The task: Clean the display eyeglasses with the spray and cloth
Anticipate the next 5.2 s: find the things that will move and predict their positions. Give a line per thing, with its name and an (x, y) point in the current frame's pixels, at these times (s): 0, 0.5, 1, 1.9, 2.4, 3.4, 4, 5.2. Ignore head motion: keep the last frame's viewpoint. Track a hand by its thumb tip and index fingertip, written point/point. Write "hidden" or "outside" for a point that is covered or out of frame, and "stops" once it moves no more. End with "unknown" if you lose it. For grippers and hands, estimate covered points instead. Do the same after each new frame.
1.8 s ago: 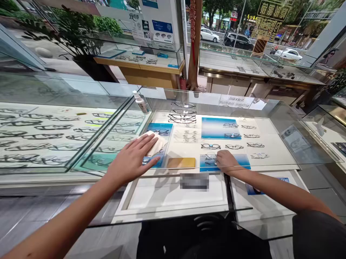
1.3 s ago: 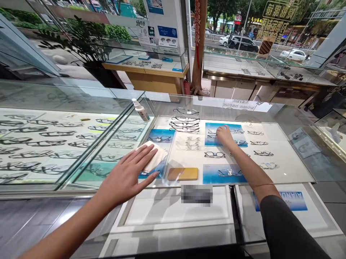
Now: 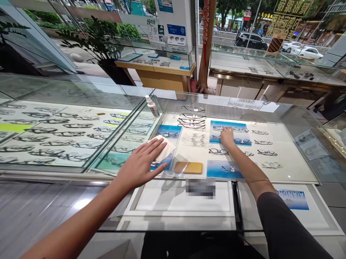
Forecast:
white cleaning cloth: (163, 147) (165, 147) (131, 139) (131, 142) (125, 144) hidden hidden hidden
dark-framed eyeglasses: (192, 125) (192, 125) (192, 125) (191, 122) (177, 150) (192, 170) (191, 155) (188, 156)
dark-framed eyeglasses: (192, 119) (192, 119) (192, 119) (190, 116) (171, 149) (191, 168) (190, 151) (191, 143)
left hand: (166, 163)/(168, 143) (170, 157)/(170, 142) (133, 143)/(133, 135) (125, 139)/(129, 140) (105, 134)/(115, 142) (148, 132)/(138, 121) (150, 139)/(140, 126) (149, 140)/(140, 127)
right hand: (222, 135)/(220, 135) (205, 169)/(204, 166) (201, 208)/(192, 199) (194, 121)/(194, 124) (183, 152)/(185, 155) (199, 172)/(198, 173) (195, 153)/(195, 155) (191, 150)/(193, 146)

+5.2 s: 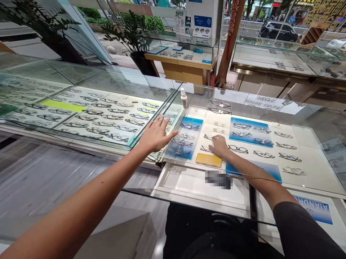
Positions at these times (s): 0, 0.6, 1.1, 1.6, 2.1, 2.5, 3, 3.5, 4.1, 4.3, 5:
thin dark-framed eyeglasses: (219, 106) (219, 106) (219, 106) (215, 104) (217, 106) (205, 149) (217, 190) (211, 153) (212, 127) (211, 128) (209, 128)
left hand: (177, 130)/(168, 118) (177, 129)/(169, 117) (177, 129)/(169, 117) (179, 129)/(171, 118) (179, 128)/(171, 117) (178, 127)/(170, 116) (177, 127)/(169, 115) (177, 128)/(169, 116) (171, 131)/(164, 119) stops
right hand: (209, 144)/(211, 140) (204, 157)/(203, 154) (205, 150)/(202, 149) (221, 110)/(220, 111) (223, 108)/(222, 110) (215, 151)/(215, 155) (227, 188)/(228, 193) (217, 153)/(215, 156) (217, 128)/(216, 129) (216, 127)/(214, 127) (213, 129)/(212, 130)

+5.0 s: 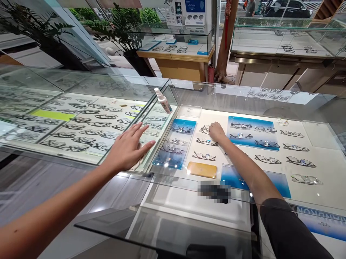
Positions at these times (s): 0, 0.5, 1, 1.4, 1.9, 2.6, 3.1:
thin dark-framed eyeglasses: (206, 129) (211, 122) (211, 121) (210, 121) (213, 122) stops
left hand: (153, 140)/(148, 127) (153, 140)/(147, 127) (154, 140)/(148, 127) (154, 140)/(148, 126) (155, 138)/(151, 125) (161, 133)/(156, 121) (160, 133)/(155, 122)
right hand: (211, 130)/(210, 130) (210, 128)/(213, 124) (212, 128)/(211, 129) (212, 128)/(211, 129) (208, 132)/(208, 132) (252, 224)/(254, 231) outside/(339, 251)

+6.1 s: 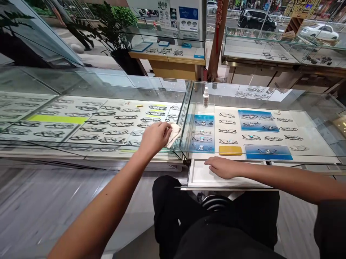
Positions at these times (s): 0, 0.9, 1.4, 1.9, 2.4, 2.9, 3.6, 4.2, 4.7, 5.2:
white cleaning cloth: (174, 135) (169, 132) (167, 133) (167, 133) (167, 132) (168, 132) (168, 132) (168, 134) (167, 135) (165, 133)
thin metal-framed eyeglasses: (202, 147) (199, 144) (205, 176) (227, 130) (230, 131) stops
thin metal-framed eyeglasses: (203, 140) (200, 139) (205, 173) (227, 124) (228, 119) (229, 120) stops
dark metal-framed eyeglasses: (203, 123) (203, 123) (203, 123) (203, 123) (203, 123) (203, 123) (203, 123) (203, 124) (200, 126) (200, 163)
left hand: (171, 129)/(171, 130) (166, 128)/(164, 129) (164, 128)/(163, 129) stops
right hand: (208, 166)/(204, 166) (202, 143)/(202, 143) (214, 173)/(213, 176) (234, 125)/(233, 128) (232, 129)/(232, 131) (233, 125)/(233, 124) (206, 172)/(206, 176) (202, 132)/(202, 130) (202, 128)/(202, 128) (204, 159)/(204, 161)

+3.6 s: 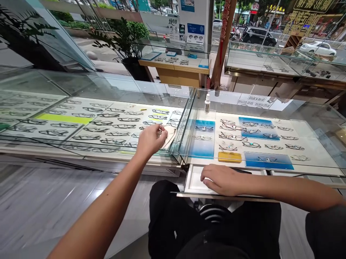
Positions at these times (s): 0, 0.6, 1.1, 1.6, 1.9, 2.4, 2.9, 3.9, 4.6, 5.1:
white cleaning cloth: (169, 136) (169, 136) (168, 136) (167, 136) (168, 137) (169, 135) (170, 134) (196, 139) (190, 139) (251, 154)
dark metal-framed eyeglasses: (204, 129) (204, 129) (201, 131) (199, 169) (213, 171) (233, 109) (231, 113) (236, 115) stops
left hand: (166, 132)/(164, 133) (166, 134)/(163, 135) (165, 134)/(162, 135) (165, 133)/(162, 134) (165, 132)/(162, 133) (165, 131)/(163, 132) (166, 131)/(166, 131) (206, 156)/(201, 136) (204, 161)/(198, 136) (255, 180)/(252, 150)
right hand: (204, 178)/(204, 182) (202, 137)/(202, 135) (203, 133)/(202, 133) (203, 165)/(202, 167) (217, 171)/(218, 173) (236, 110)/(236, 113) (232, 117)/(232, 119) (268, 149)/(268, 149) (265, 150)/(265, 147) (262, 150)/(263, 146)

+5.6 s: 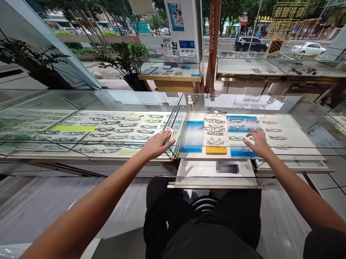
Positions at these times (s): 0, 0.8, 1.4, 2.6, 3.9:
thin metal-framed eyeglasses: (215, 133) (216, 131) (213, 112) (215, 99) (215, 99)
left hand: (174, 141)/(172, 132) (212, 130)/(212, 128) (212, 110)/(209, 112) (210, 106)/(209, 106) (209, 104)/(210, 105)
right hand: (243, 140)/(245, 137) (246, 138)/(247, 138) (233, 99)/(233, 103) (225, 97)/(229, 94) (216, 105)/(225, 92)

